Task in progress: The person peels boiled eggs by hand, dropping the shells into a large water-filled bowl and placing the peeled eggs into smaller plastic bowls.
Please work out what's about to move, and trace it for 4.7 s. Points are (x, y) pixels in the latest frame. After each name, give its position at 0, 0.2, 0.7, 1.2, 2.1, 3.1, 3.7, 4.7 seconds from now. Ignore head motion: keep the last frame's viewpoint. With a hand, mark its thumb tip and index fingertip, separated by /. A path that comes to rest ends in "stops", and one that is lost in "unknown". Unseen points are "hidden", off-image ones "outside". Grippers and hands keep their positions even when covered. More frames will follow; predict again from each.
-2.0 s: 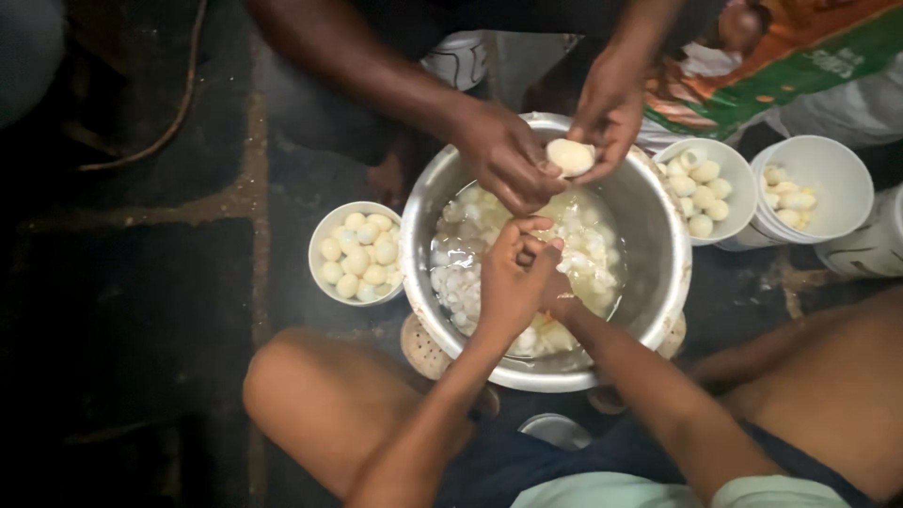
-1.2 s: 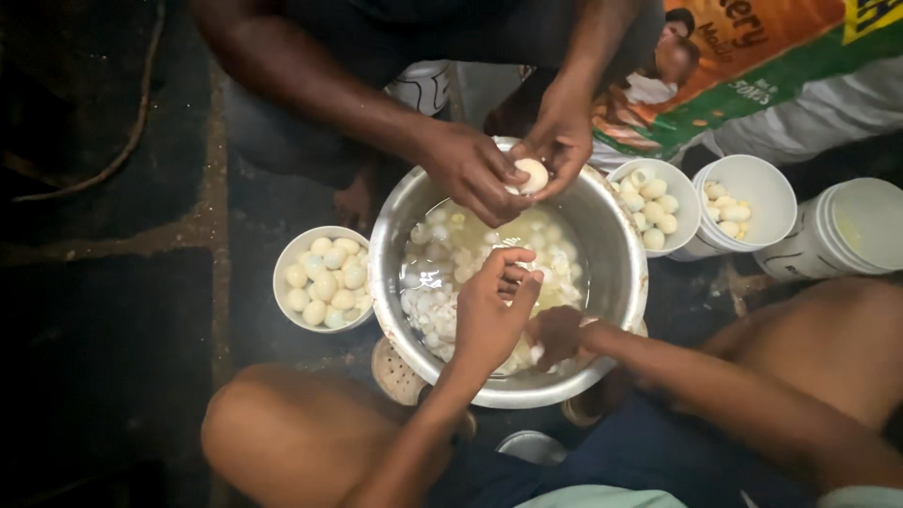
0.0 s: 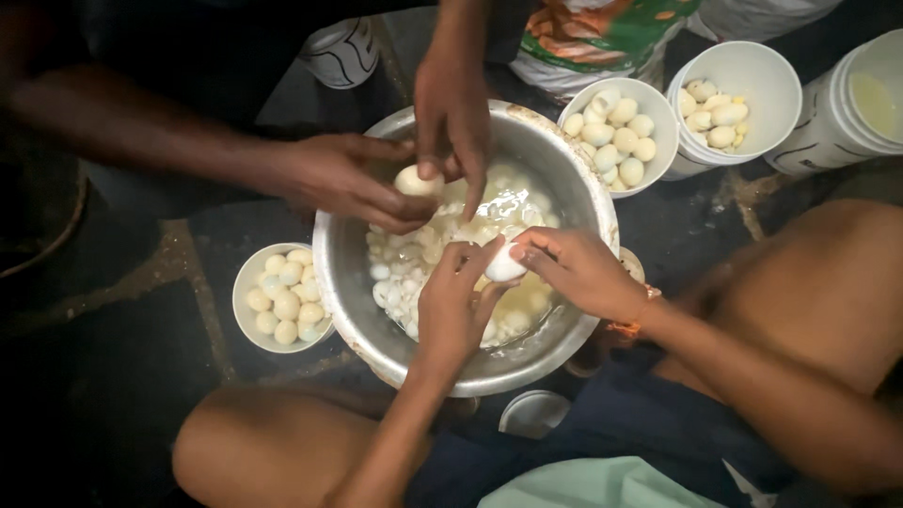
white boiled egg: (504, 261) (506, 260) (500, 270) (492, 264) (495, 267) (486, 279) (489, 279) (500, 272)
left hand: (515, 286)/(500, 237) (515, 285)/(495, 238) (515, 292)/(487, 254) (507, 289)/(486, 243) (508, 287)/(492, 248) (508, 284)/(488, 258) (511, 287)/(500, 256) (506, 276)/(503, 260)
right hand: (515, 255)/(505, 256) (510, 270)/(502, 252) (504, 293)/(492, 247) (511, 269)/(500, 243) (516, 265)/(507, 248) (507, 279)/(500, 259) (504, 279)/(501, 261) (516, 247)/(501, 252)

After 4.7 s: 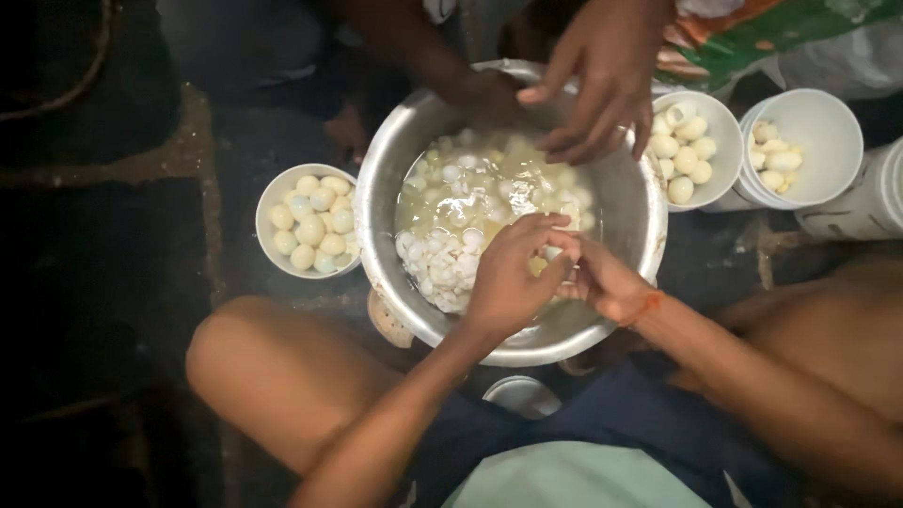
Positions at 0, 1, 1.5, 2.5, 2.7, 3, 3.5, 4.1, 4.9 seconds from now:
left hand: (573, 256)/(572, 239) (538, 224)/(535, 209) (560, 221)/(560, 208) (574, 225)/(571, 203) (574, 231)/(571, 222) (558, 260)/(562, 228) (571, 264)/(561, 213) (570, 266)/(562, 219) (572, 272)/(556, 224)
right hand: (568, 233)/(547, 235) (526, 214)/(522, 206) (653, 189)/(658, 181) (534, 295)/(530, 264) (547, 303)/(544, 277) (578, 290)/(569, 266) (572, 248)/(554, 223) (564, 259)/(554, 230) (565, 257)/(561, 226)

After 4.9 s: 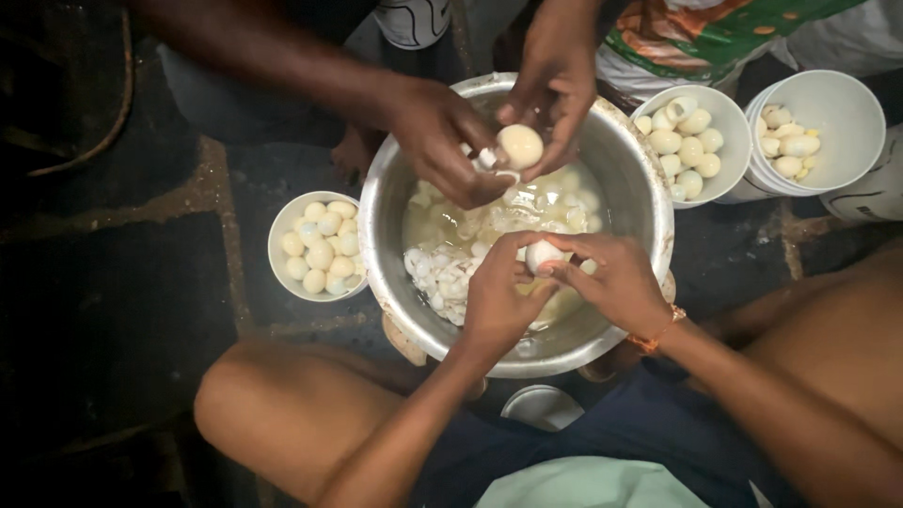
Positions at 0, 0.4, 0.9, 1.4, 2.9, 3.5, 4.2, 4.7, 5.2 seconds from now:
white boiled egg: (545, 257) (537, 254) (543, 253) (543, 260) (534, 257) (537, 260) (512, 257) hidden hidden
left hand: (558, 285)/(539, 238) (550, 271)/(532, 236) (553, 275)/(536, 226) (554, 282)/(537, 243) (557, 275)/(537, 229) (552, 277)/(530, 239) (535, 264)/(531, 231) (543, 248)/(541, 231) (518, 239)/(514, 217)
right hand: (550, 270)/(546, 239) (554, 261)/(544, 235) (561, 252)/(548, 239) (561, 260)/(548, 243) (556, 261)/(548, 239) (559, 262)/(547, 240) (568, 240)/(565, 222) (556, 304)/(554, 301) (554, 305)/(556, 303)

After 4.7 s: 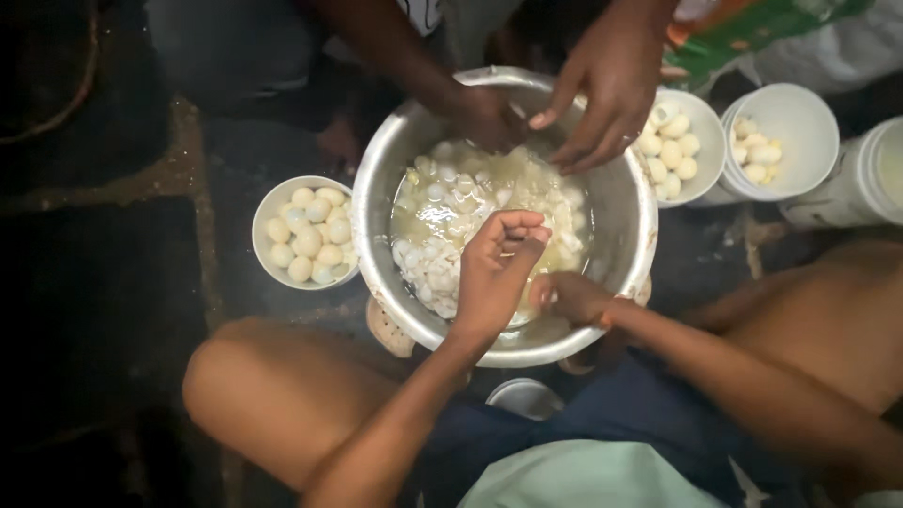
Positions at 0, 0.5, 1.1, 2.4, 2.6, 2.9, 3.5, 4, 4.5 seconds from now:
white boiled egg: hidden hidden hidden hidden hidden hidden hidden (517, 328) (578, 266)
left hand: (543, 243)/(541, 226) (522, 232)/(518, 210) (539, 240)/(535, 218) (532, 242)/(534, 231) (566, 278)/(566, 267) (596, 298)/(593, 293) (573, 276)/(573, 258) (499, 264)/(502, 245) (552, 275)/(550, 217)
right hand: (539, 303)/(537, 300) (533, 305)/(535, 304) (568, 263)/(569, 262) (545, 221)/(554, 214) (541, 209)/(553, 201) (525, 178)/(539, 168) (502, 210)/(515, 195) (527, 322)/(518, 306) (568, 221)/(548, 243)

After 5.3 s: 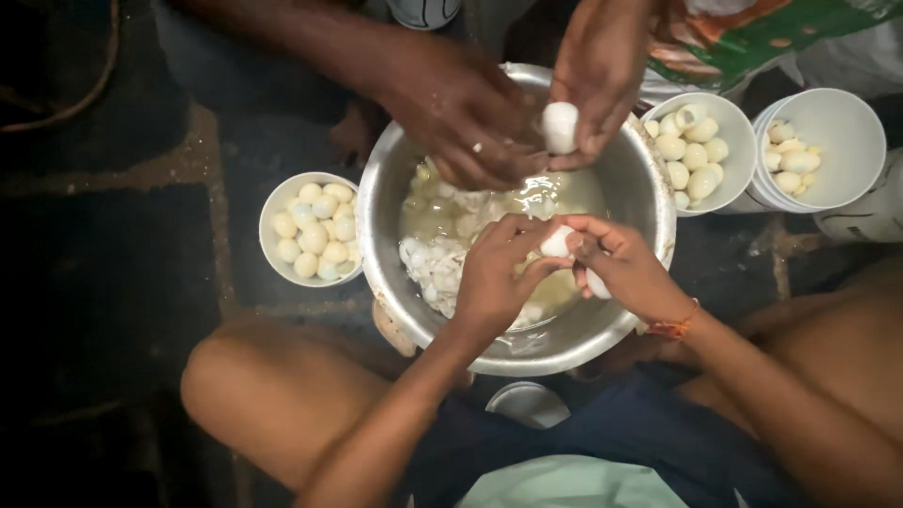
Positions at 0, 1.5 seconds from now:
left hand: (567, 268)/(561, 220) (561, 271)/(549, 239)
right hand: (575, 240)/(556, 229) (552, 273)/(559, 233)

